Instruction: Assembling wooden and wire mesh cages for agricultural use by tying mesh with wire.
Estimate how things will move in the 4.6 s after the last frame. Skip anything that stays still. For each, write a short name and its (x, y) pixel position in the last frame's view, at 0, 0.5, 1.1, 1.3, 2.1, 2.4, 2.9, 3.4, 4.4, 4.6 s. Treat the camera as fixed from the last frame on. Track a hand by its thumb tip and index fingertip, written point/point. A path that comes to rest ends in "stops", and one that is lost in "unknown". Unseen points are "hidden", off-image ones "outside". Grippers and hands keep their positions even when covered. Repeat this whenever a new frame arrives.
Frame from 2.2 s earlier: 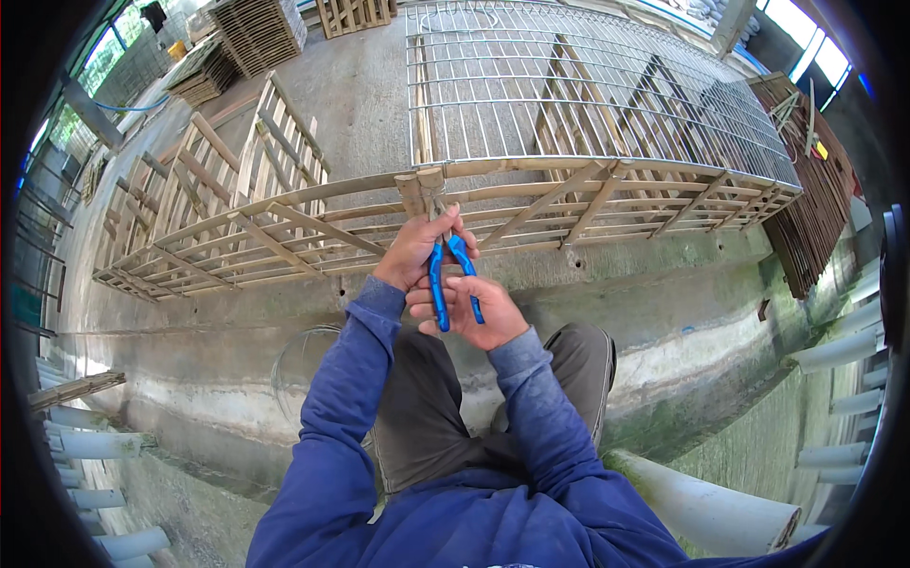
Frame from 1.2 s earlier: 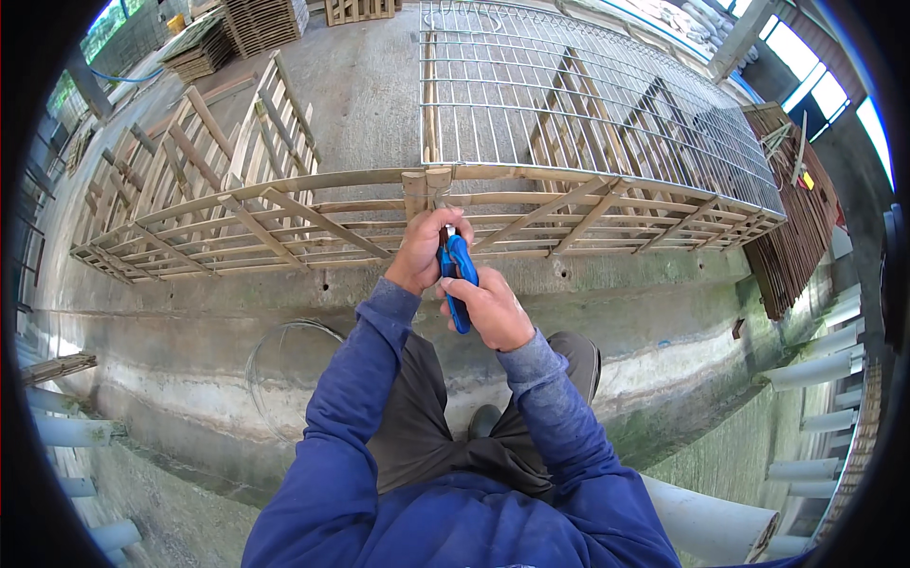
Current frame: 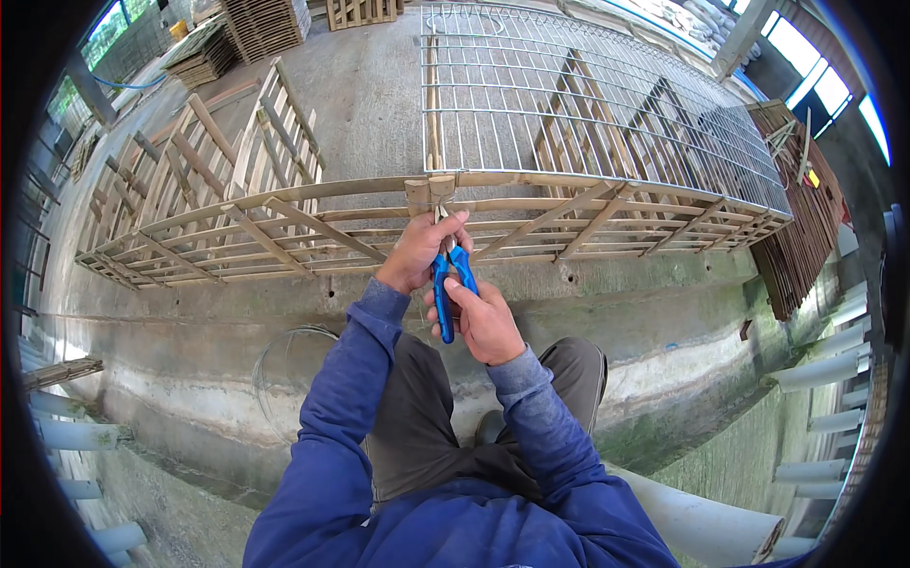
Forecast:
left hand: (461, 213)/(462, 238) (465, 200)/(464, 227) (433, 178)/(412, 156) (471, 189)/(462, 146) (438, 209)/(422, 189) (463, 224)/(472, 250) (463, 227)/(465, 252) (465, 218)/(465, 244) (463, 216)/(456, 221) (479, 188)/(460, 151)
right hand: (453, 282)/(436, 285) (452, 307)/(475, 284) (446, 297)/(435, 294) (441, 308)/(433, 302) (463, 315)/(444, 301) (469, 315)/(469, 313) (458, 320)/(447, 310) (461, 310)/(435, 301) (453, 302)/(455, 292) (437, 298)/(432, 302)

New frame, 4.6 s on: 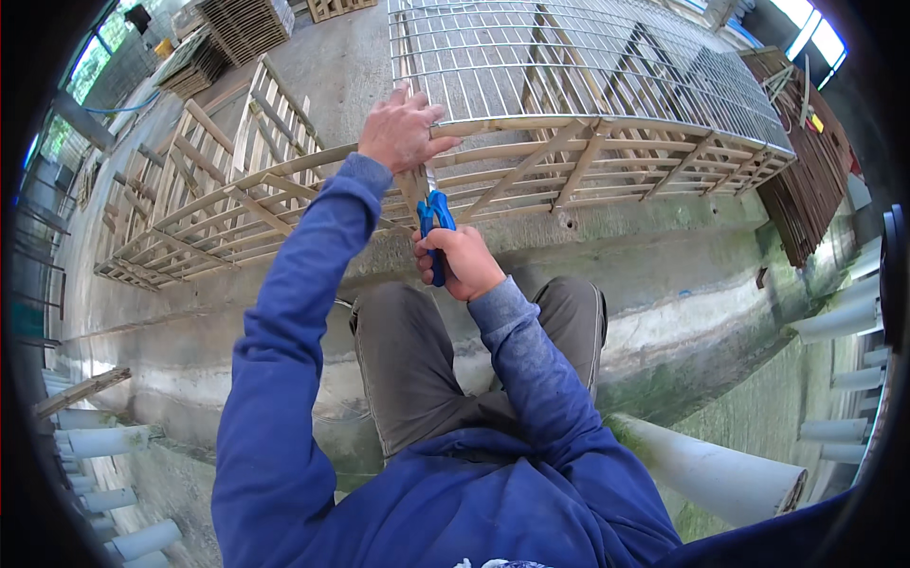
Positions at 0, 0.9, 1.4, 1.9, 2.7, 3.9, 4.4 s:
blue-handled pliers: (432, 213) (421, 214) (426, 214) (434, 203) (435, 209) (452, 215) (458, 217)
left hand: (455, 133)/(435, 104) (427, 138)/(430, 119) (432, 134)/(430, 111) (370, 156)/(391, 113) (387, 159)/(401, 116) (406, 172)/(407, 169) (380, 144)/(407, 161)
right hand: (426, 237)/(421, 243) (413, 242)/(427, 241) (418, 237)/(431, 234) (424, 234)/(435, 237) (415, 231)/(431, 251) (442, 246)/(448, 238) (440, 243)/(452, 229)

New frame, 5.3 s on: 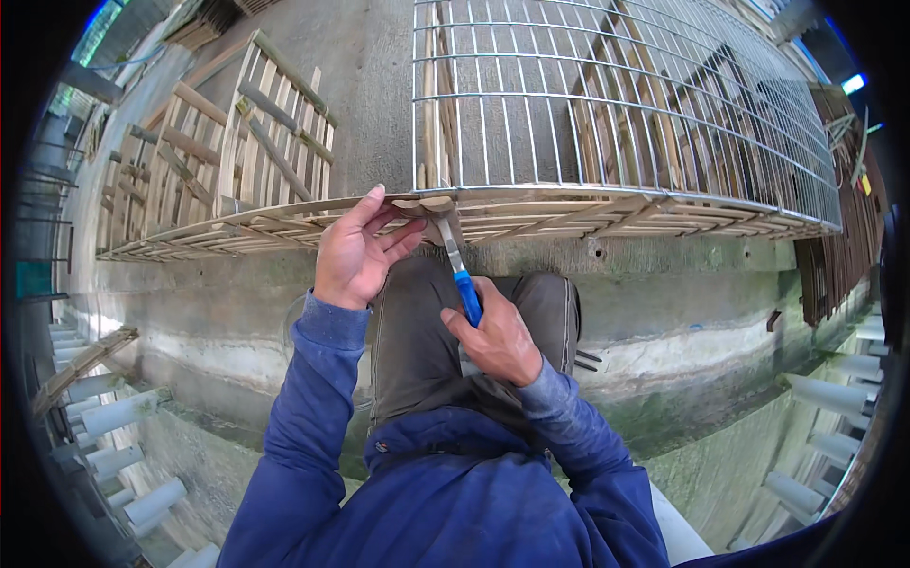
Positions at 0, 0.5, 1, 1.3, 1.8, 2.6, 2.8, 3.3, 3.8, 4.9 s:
blue-handled pliers: (462, 280) (452, 272) (439, 277) (438, 269) (445, 267) (463, 265) (465, 267) (466, 268) (460, 283) (463, 284)
left hand: (377, 189)/(396, 195) (379, 185)/(391, 190) (384, 228)/(384, 219) (471, 170)/(498, 124) (484, 210)/(519, 131) (503, 196)/(512, 160) (501, 205)/(511, 173) (501, 206)/(521, 169) (494, 188)/(516, 153) (496, 188)/(515, 151)
right hand: (451, 312)/(470, 293) (442, 303)/(462, 289) (432, 311)/(453, 292) (440, 309)/(459, 288) (446, 307)/(459, 289) (455, 301)/(473, 271) (454, 301)/(472, 271) (453, 303)/(471, 288) (449, 314)/(448, 323) (451, 331)/(453, 333)

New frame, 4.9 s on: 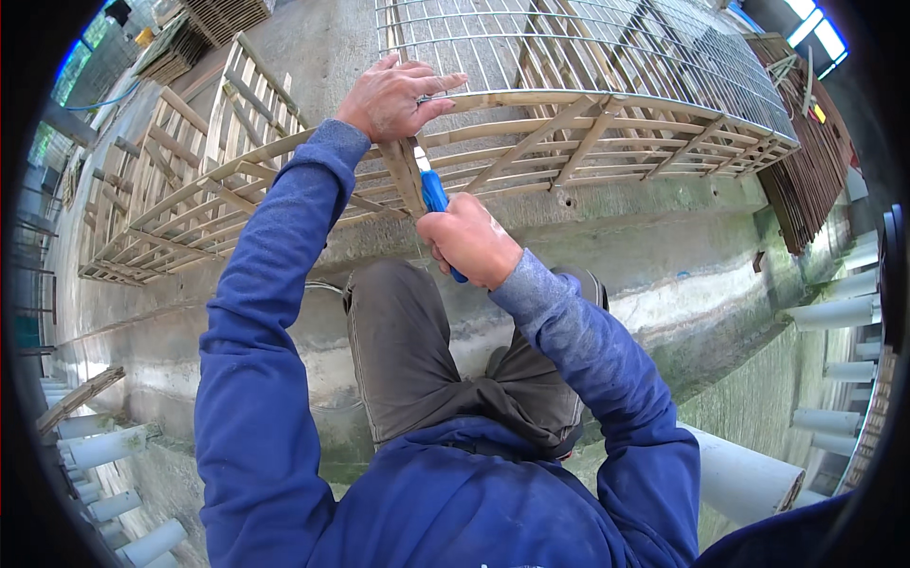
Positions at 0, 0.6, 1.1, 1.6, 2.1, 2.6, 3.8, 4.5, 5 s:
blue-handled pliers: (432, 192) (427, 202) (441, 195) (440, 200) (452, 205) (439, 199) (447, 195) (427, 187) (422, 193)
left hand: (450, 106)/(462, 78) (397, 111)/(392, 103) (440, 139)/(450, 167) (437, 148)/(452, 173) (442, 147)/(451, 177) (438, 140)/(440, 175) (438, 165)/(433, 180) (446, 119)/(442, 72) (444, 121)/(438, 75)
right hand: (427, 242)/(430, 248) (444, 225)/(411, 218) (446, 250)/(475, 241) (453, 236)/(438, 250) (453, 241)/(473, 215) (448, 251)/(460, 226) (446, 227)/(446, 220) (413, 237)/(419, 236) (418, 244)/(417, 243)

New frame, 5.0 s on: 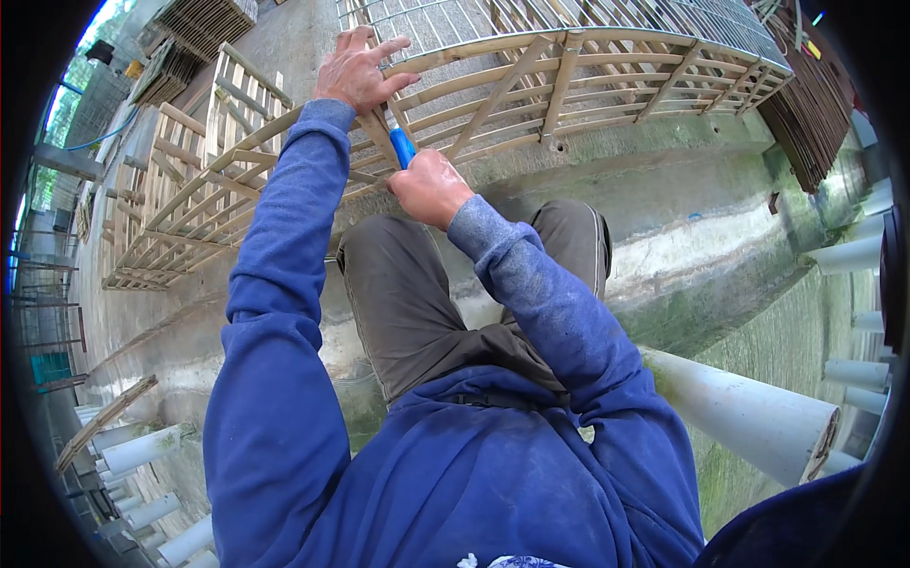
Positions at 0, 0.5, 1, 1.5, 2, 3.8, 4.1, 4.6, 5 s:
blue-handled pliers: (401, 143) (406, 152) (420, 153) (427, 152) (428, 139) (415, 150) (422, 156) (427, 155) (415, 157)
thin piece of tie wire: hidden (389, 99) (393, 99) (387, 103) hidden (408, 231) hidden hidden hidden
left hand: (416, 80)/(404, 41) (357, 86)/(354, 76) (415, 105)/(428, 126) (413, 105)/(432, 130) (419, 90)/(430, 117) (406, 106)/(427, 127) (409, 100)/(424, 123) (418, 107)/(425, 127) (410, 101)/(419, 120)
right hand: (402, 190)/(403, 191) (410, 177)/(390, 173) (422, 170)/(449, 182) (434, 193)/(439, 187) (442, 170)/(470, 131) (429, 178)/(401, 178) (415, 195)/(439, 186) (429, 193)/(438, 180) (422, 179)/(410, 188)

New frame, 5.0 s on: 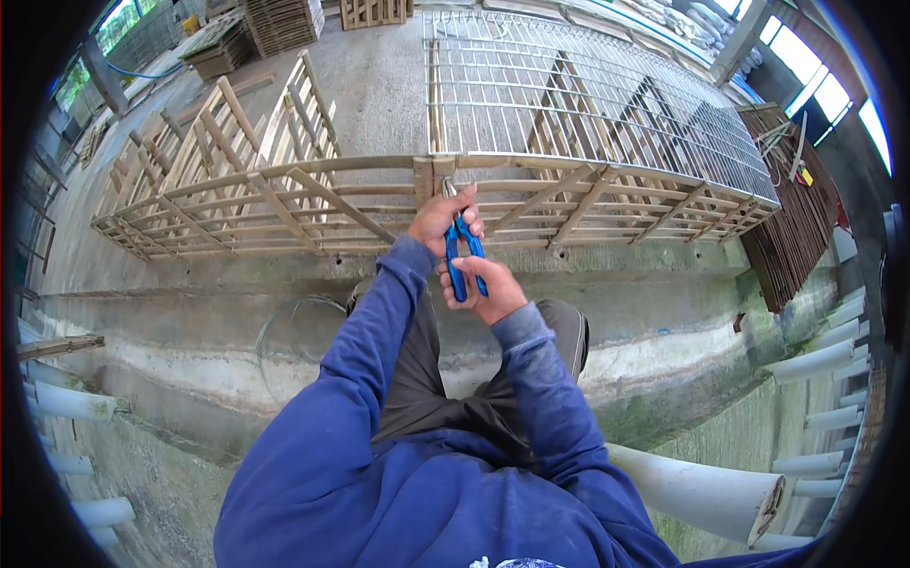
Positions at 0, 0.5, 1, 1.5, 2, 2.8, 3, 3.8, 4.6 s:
blue-handled pliers: (459, 237) (454, 233) (452, 234) (455, 229) (457, 233) (457, 236) (466, 253) (555, 247) (462, 228)
thin piece of tie wire: hidden (436, 304) hidden hidden hidden (443, 210) (434, 285) (445, 261) hidden
left hand: (469, 187)/(470, 206) (474, 161)/(448, 133) (488, 170)/(479, 137) (474, 157)/(461, 127) (464, 189)/(466, 209) (441, 192)/(454, 199) (453, 211)/(464, 218) (451, 204)/(452, 205) (456, 230)/(465, 248)
right hand: (462, 259)/(447, 262) (450, 250)/(438, 258) (446, 262)/(436, 258) (461, 252)/(439, 247) (456, 273)/(482, 268) (456, 270)/(439, 261) (468, 284)/(454, 274) (567, 287)/(556, 266) (476, 270)/(471, 268)

